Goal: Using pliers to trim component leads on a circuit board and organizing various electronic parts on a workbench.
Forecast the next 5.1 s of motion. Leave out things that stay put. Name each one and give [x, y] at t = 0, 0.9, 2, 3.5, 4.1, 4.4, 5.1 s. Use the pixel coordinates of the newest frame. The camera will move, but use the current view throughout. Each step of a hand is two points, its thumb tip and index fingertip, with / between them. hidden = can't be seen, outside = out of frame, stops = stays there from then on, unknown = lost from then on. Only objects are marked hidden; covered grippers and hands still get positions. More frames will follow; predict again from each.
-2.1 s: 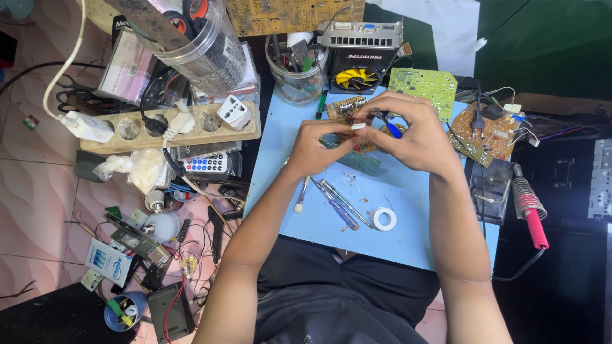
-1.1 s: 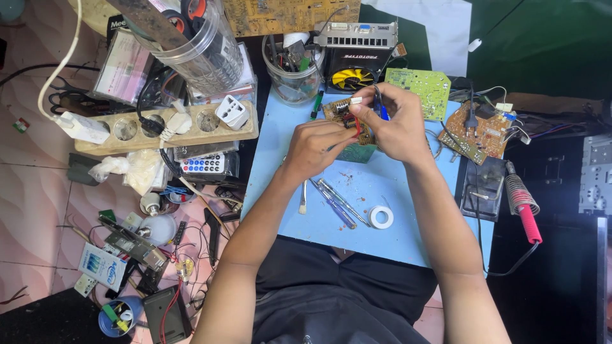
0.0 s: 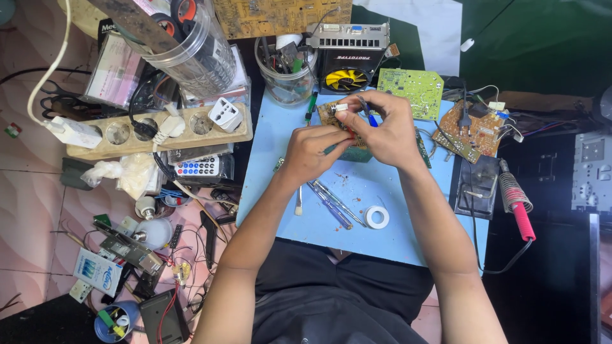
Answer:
blue-handled cutting pliers: [370, 118] [385, 106] [386, 106] [391, 107] [375, 118] [371, 130] [367, 138]
left hand: [351, 138]/[355, 139] [350, 146]/[354, 123] [350, 139]/[358, 121] [353, 133]/[352, 130] [344, 128]/[342, 127] [340, 125]/[335, 121] [320, 112]/[317, 108]
right hand: [340, 113]/[343, 103] [353, 100]/[360, 90] [357, 95]/[360, 89] [360, 99]/[362, 90] [345, 122]/[348, 110] [345, 136]/[343, 124] [347, 146]/[346, 143]

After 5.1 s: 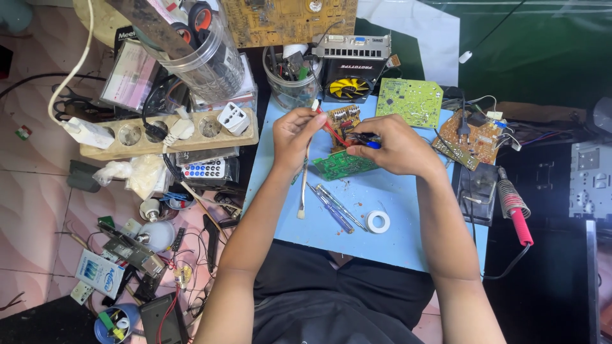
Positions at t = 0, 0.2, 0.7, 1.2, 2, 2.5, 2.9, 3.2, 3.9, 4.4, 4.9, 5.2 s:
blue-handled cutting pliers: [369, 142] [366, 143] [359, 138] [357, 138] [356, 137] [358, 134] [365, 131] [370, 129] [391, 109] [391, 120] [388, 126] [387, 119]
green circuit board with red wire and white connector: [343, 164] [344, 165] [339, 164] [337, 165] [337, 165] [333, 160] [334, 159] [338, 152] [340, 146] stops
left hand: [323, 116]/[321, 113] [326, 116]/[318, 99] [325, 115]/[316, 106] [317, 112]/[319, 102] [329, 118]/[321, 98] [319, 109]/[321, 101] [330, 116]/[322, 98] [337, 132]/[335, 114] [342, 139]/[338, 123] [340, 132]/[340, 126] [336, 127]/[341, 118] [339, 130]/[342, 125]
right hand: [349, 149]/[349, 146] [347, 149]/[347, 145] [338, 141]/[338, 137] [337, 141]/[338, 139] [335, 141]/[334, 136] [340, 138]/[336, 132] [343, 139]/[340, 127] [347, 137]/[344, 123] [367, 97]/[363, 112] [371, 123]/[378, 120] [379, 127]/[386, 124] [371, 116]/[385, 114]

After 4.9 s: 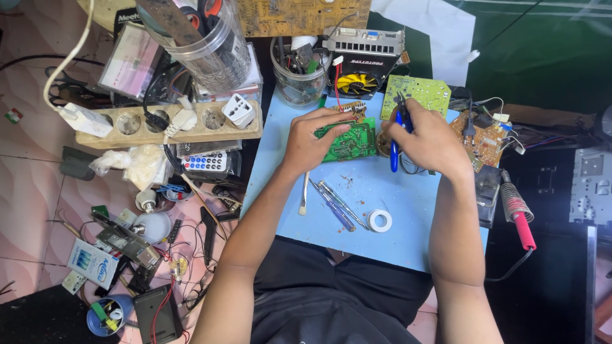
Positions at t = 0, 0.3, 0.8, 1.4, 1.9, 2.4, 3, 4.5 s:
blue-handled cutting pliers: [400, 124] [399, 117] [406, 111] [412, 111] [405, 114] [397, 125] [388, 137] [389, 137]
left hand: [346, 124]/[352, 114] [349, 127]/[353, 122] [347, 127]/[344, 123] [347, 123]/[339, 117] [347, 125]/[340, 117] [353, 131]/[347, 121] [354, 133]/[350, 125] [354, 135]/[350, 127]
right hand: [391, 125]/[397, 123] [384, 113]/[396, 112] [393, 111]/[399, 80] [413, 96]/[389, 81] [395, 113]/[387, 105] [381, 122]/[380, 145] [370, 138]/[376, 141] [372, 139]/[378, 142]

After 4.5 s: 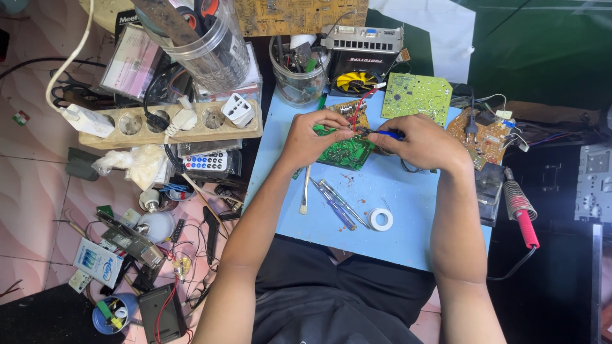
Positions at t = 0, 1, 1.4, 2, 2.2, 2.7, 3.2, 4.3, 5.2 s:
blue-handled cutting pliers: [387, 136] [378, 125] [375, 125] [390, 103] [381, 114] [373, 120] [379, 117] [381, 107] [369, 123]
left hand: [353, 134]/[349, 125] [354, 133]/[353, 126] [349, 136]/[348, 127] [348, 131]/[346, 124] [353, 136]/[349, 129] [354, 138]/[349, 133] [351, 132]/[351, 129] [351, 136]/[359, 134] [351, 135]/[354, 138]
right hand: [371, 137]/[377, 140] [361, 134]/[359, 127] [356, 132]/[354, 126] [362, 115]/[368, 103] [350, 128]/[362, 111] [353, 133]/[356, 120] [357, 123]/[359, 112] [359, 109]/[363, 107] [344, 123]/[347, 119]

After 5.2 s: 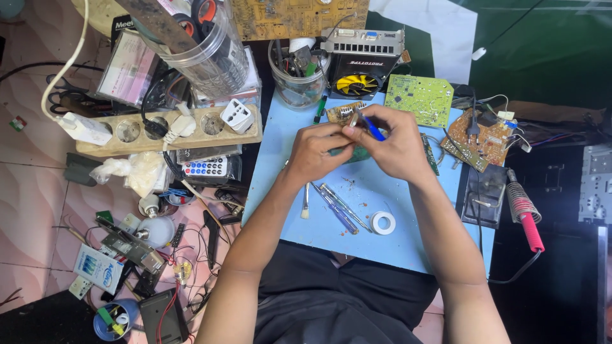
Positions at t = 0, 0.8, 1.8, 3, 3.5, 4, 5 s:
blue-handled cutting pliers: [373, 128] [385, 119] [377, 122] [382, 119] [379, 118] [379, 120] [378, 110]
left hand: [354, 141]/[357, 144] [357, 141]/[367, 137] [352, 143]/[355, 138] [355, 140]/[365, 134] stops
right hand: [347, 129]/[350, 124] [357, 117]/[365, 104] [352, 124]/[361, 111] [358, 122]/[362, 112] [360, 123]/[362, 110] [359, 124]/[361, 112] [359, 113]/[361, 108]

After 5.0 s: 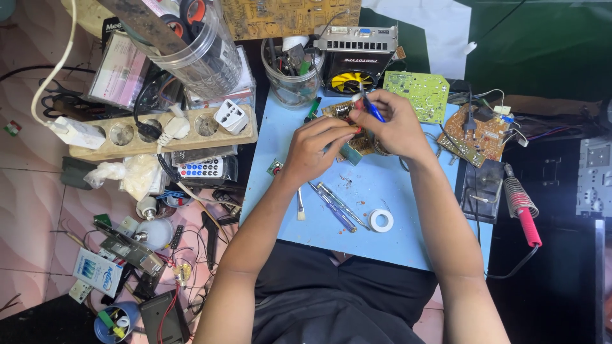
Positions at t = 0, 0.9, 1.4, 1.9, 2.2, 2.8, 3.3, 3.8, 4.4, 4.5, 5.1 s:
blue-handled cutting pliers: [373, 109] [382, 124] [381, 129] [379, 119] [378, 115] [370, 119] [374, 112] [387, 125] [386, 120] [388, 118] [366, 116]
right hand: [353, 113]/[356, 107] [355, 123]/[356, 117] [353, 129]/[355, 125] [355, 118]/[356, 112] [356, 114]/[356, 109] [353, 125]/[353, 119] [357, 116]/[356, 113] [359, 126]/[361, 115] [359, 121]/[362, 111] [362, 118]/[366, 108] [350, 124]/[349, 117]

